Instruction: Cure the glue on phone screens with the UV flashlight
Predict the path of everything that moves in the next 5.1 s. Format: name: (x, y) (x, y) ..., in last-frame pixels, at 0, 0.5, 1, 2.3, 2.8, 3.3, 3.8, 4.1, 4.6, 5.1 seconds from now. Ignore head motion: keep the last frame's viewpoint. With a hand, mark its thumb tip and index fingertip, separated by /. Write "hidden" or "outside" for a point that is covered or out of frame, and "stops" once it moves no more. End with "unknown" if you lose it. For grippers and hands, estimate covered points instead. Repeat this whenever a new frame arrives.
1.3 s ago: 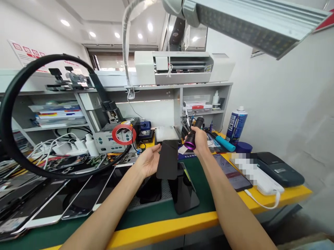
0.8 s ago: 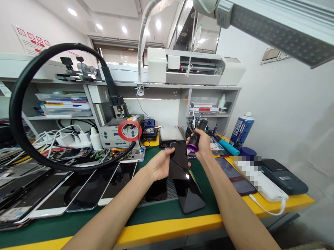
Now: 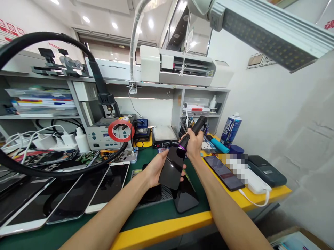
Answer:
black UV flashlight with purple ring: (192, 134) (192, 135) (191, 134) hidden (200, 141) (198, 141) (195, 142) (193, 142) (189, 145) (189, 144)
black phone screen: (172, 167) (173, 169) (172, 169) (173, 170) (178, 183) (176, 178) (168, 165) (167, 163) (163, 159) (163, 159)
left hand: (172, 149)/(185, 158) (171, 149)/(185, 158) (171, 148)/(185, 158) (172, 150)/(185, 160) (181, 159)/(194, 178) (178, 154)/(192, 171) (169, 144)/(181, 154) (167, 143)/(179, 151) (162, 141)/(175, 148) (160, 140)/(173, 149)

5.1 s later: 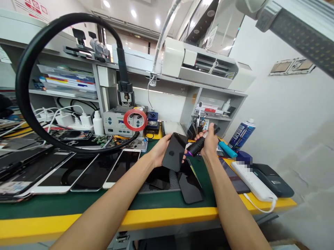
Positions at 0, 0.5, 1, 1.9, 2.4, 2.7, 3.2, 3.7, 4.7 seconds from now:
black UV flashlight with purple ring: (201, 142) (208, 138) (214, 138) (211, 138) (208, 139) (206, 136) (199, 130) stops
black phone screen: (174, 152) (175, 159) (178, 160) (179, 162) (178, 163) (180, 165) stops
left hand: (173, 134)/(185, 144) (176, 139)/(187, 152) (181, 141)/(191, 156) (180, 142)/(192, 156) (182, 144)/(193, 158) (185, 147)/(196, 160) (185, 147)/(194, 158) (185, 147)/(195, 160) (187, 150)/(195, 161)
right hand: (213, 122)/(205, 132) (227, 120)/(213, 128) (235, 121)/(220, 127) (229, 126)/(219, 129) (224, 122)/(216, 128) (218, 122)/(212, 126) (205, 117)/(203, 121) unknown

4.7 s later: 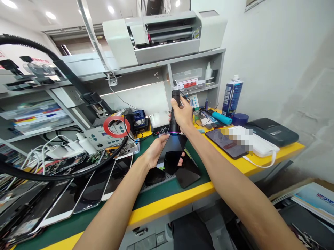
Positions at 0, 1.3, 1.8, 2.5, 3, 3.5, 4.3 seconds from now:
black UV flashlight with purple ring: (175, 112) (182, 111) (187, 113) stops
left hand: (172, 136)/(184, 144) (170, 135)/(181, 143) (168, 135)/(180, 141) stops
right hand: (172, 98)/(174, 95) (182, 94)/(185, 93) (189, 98)/(191, 98) (192, 100)/(193, 100) (193, 102)/(193, 102) (194, 102)/(197, 103) (190, 100)/(195, 99)

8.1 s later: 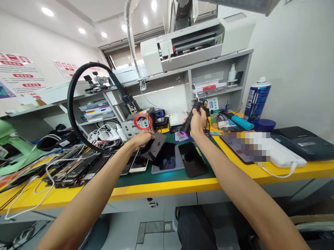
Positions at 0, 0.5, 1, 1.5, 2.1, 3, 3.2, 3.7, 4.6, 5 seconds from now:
black UV flashlight with purple ring: (191, 119) (181, 127) (186, 124) (190, 122) (191, 122) (194, 122) (193, 122) (194, 122) (202, 118) (204, 118)
black phone screen: (154, 147) (154, 150) (162, 156) (162, 157) (164, 157) (164, 159) (165, 158) (167, 160) (158, 157) (158, 157)
black phone screen: (193, 160) (193, 160) (193, 160) (193, 160) (193, 160) (193, 160) (193, 160) (193, 160) (193, 159) (188, 153)
left hand: (157, 139)/(156, 136) (159, 142)/(157, 140) (165, 145)/(161, 143) (171, 156)/(165, 145) (174, 155)/(165, 141) (175, 153)/(164, 146) (177, 153)/(165, 146) (180, 156)/(168, 138) (203, 158)/(185, 147) (191, 148)/(185, 148)
right hand: (192, 110)/(195, 106) (179, 111)/(182, 116) (186, 108)/(188, 112) (191, 107)/(193, 110) (192, 108)/(194, 110) (194, 109)/(196, 110) (194, 109)/(196, 110) (194, 109)/(196, 110) (205, 105)/(207, 107) (205, 105)/(207, 108)

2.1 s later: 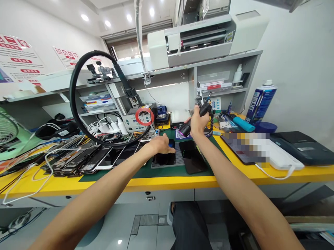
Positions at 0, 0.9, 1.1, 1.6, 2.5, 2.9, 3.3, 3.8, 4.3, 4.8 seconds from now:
black UV flashlight with purple ring: (194, 120) (196, 120) (196, 120) (197, 120) (205, 116) (207, 117) (205, 118) (201, 116) (197, 112) (196, 111)
black phone screen: (193, 157) (193, 157) (193, 157) (193, 157) (194, 156) (190, 151) (176, 137) (176, 139) (177, 145) (179, 145)
left hand: (175, 151)/(166, 137) (176, 150)/(165, 142) (178, 149)/(166, 142) (181, 152)/(170, 135) (204, 156)/(186, 145) (192, 146)/(187, 145) (174, 130)/(181, 131) (173, 123)/(186, 132) (177, 127)/(190, 137) (178, 128)/(191, 137)
right hand: (197, 106)/(198, 108) (198, 107)/(200, 109) (198, 107)/(200, 108) (198, 107)/(199, 108) (209, 103)/(211, 106) (209, 103)/(211, 107) (211, 105)/(210, 109) (210, 102)/(205, 106) (204, 95)/(201, 102) (204, 95)/(199, 100)

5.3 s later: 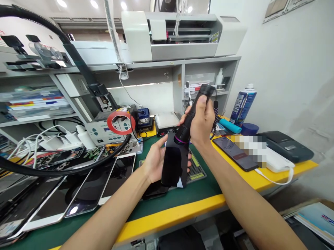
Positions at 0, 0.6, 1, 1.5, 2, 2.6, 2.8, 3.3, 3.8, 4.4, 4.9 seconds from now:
black UV flashlight with purple ring: (194, 114) (196, 115) (194, 115) (189, 118) (179, 124) (193, 116) (199, 113) (203, 111) (201, 111) (201, 112) (196, 116)
black phone screen: (175, 160) (177, 164) (178, 164) (176, 163) (173, 159) (173, 154) (173, 154) (177, 157) (178, 159) (166, 154) (151, 170)
left hand: (169, 135)/(189, 148) (175, 139)/(194, 153) (177, 141)/(195, 154) (175, 138)/(193, 151) (166, 134)/(176, 140) (165, 134)/(184, 143) (166, 134)/(185, 143) (172, 136)/(191, 146) (173, 137)/(192, 147) (164, 133)/(178, 142) (156, 156)/(149, 155)
right hand: (204, 96)/(197, 104) (206, 96)/(200, 104) (201, 99)/(199, 104) (195, 102)/(193, 107) (182, 109)/(180, 113) (199, 99)/(195, 105) (212, 93)/(203, 103) (215, 91)/(209, 100) (210, 90)/(206, 100) (207, 94)/(204, 101) (201, 100)/(200, 106)

